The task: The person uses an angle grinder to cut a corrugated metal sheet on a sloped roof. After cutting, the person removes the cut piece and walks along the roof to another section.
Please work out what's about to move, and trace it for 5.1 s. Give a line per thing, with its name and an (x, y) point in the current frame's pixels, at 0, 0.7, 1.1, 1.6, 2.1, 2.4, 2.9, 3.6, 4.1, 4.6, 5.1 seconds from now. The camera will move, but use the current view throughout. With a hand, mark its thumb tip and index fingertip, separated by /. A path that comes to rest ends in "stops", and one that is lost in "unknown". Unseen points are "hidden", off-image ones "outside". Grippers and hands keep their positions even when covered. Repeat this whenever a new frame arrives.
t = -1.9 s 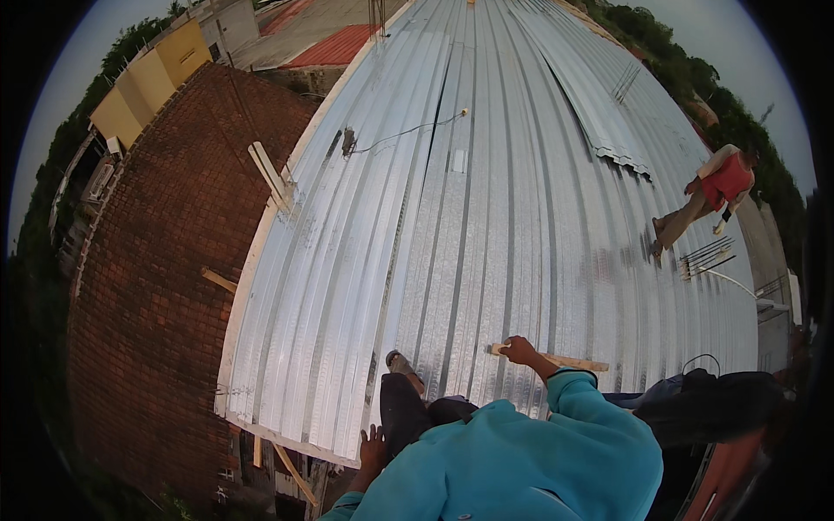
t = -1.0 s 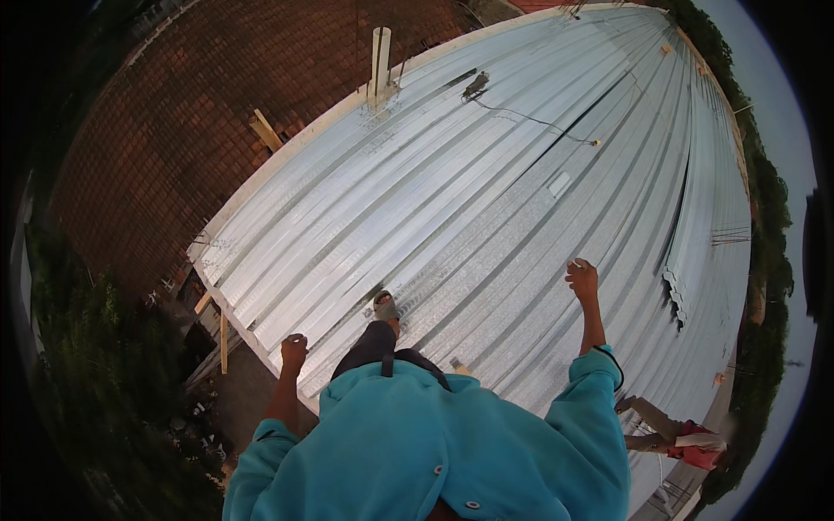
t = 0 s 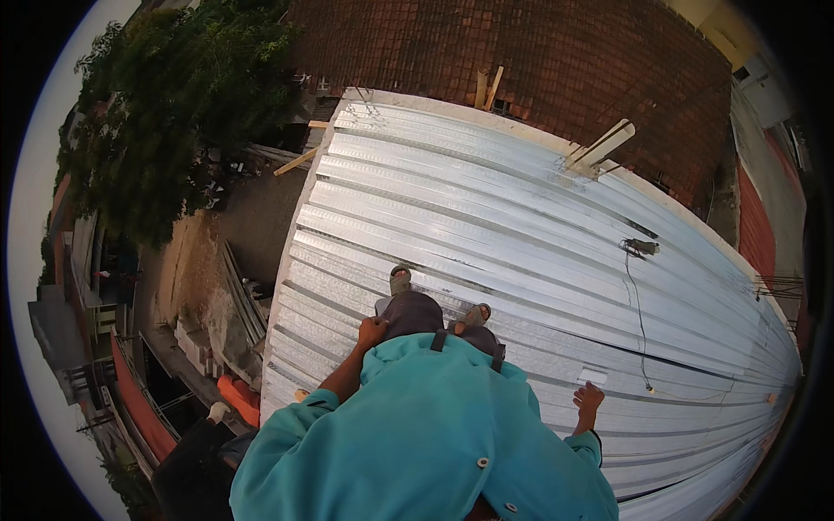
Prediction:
left hand: (386, 322)/(383, 322) (218, 193)/(188, 174) (140, 185)/(107, 190) unknown
right hand: (592, 382)/(586, 382) (533, 317)/(537, 310) (526, 269)/(533, 264) (498, 302)/(506, 298) (503, 309)/(509, 303) (488, 358)/(489, 354) (465, 280)/(465, 281) (492, 340)/(497, 337) (469, 347)/(474, 347) (454, 388)/(456, 390) (484, 370)/(484, 374)

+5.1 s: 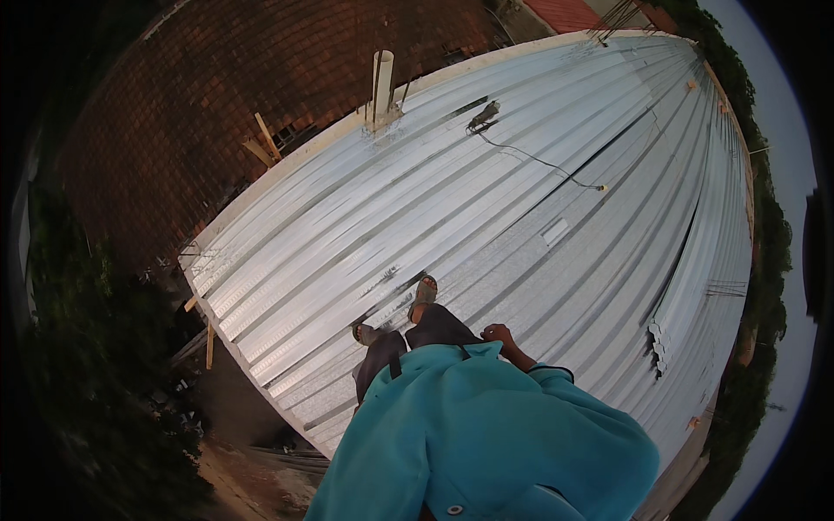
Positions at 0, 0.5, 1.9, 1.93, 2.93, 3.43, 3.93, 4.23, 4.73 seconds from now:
left hand: (388, 414)/(380, 386) (419, 370)/(419, 338) (402, 3)/(395, 11) (402, 3)/(392, 10) outside/(387, 4) outside/(399, 8) outside/(402, 12) stops
right hand: (480, 335)/(484, 337) (535, 271)/(536, 273) (498, 266)/(497, 272) (501, 267)/(501, 272) (506, 227)/(507, 231) (506, 205)/(509, 210) (500, 179)/(502, 184) (498, 174)/(500, 179) (491, 159)/(492, 163)

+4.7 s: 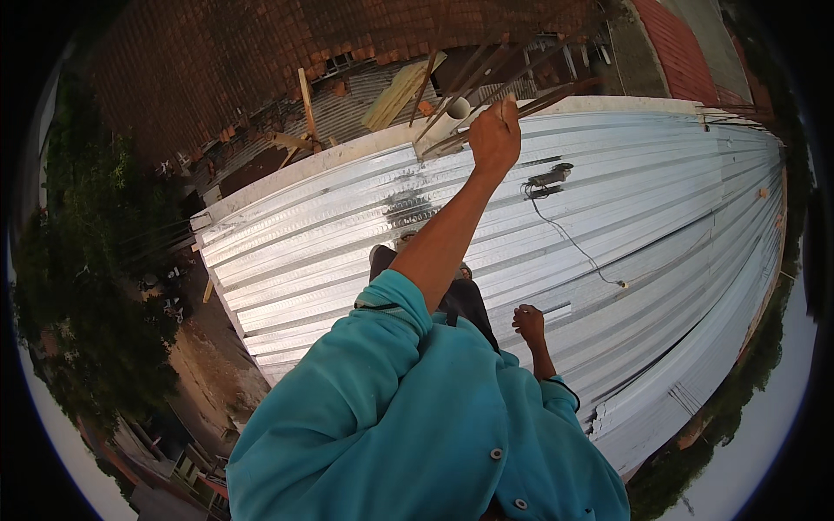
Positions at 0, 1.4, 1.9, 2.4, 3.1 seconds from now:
left hand: (512, 98)/(511, 120) (493, 88)/(494, 112) (452, 95)/(455, 101) (379, 106)/(376, 106) (396, 101)/(391, 95)
right hand: (516, 310)/(517, 306) (553, 269)/(553, 268) (542, 200)/(542, 206) (547, 175)/(548, 185) (552, 184)/(555, 179)

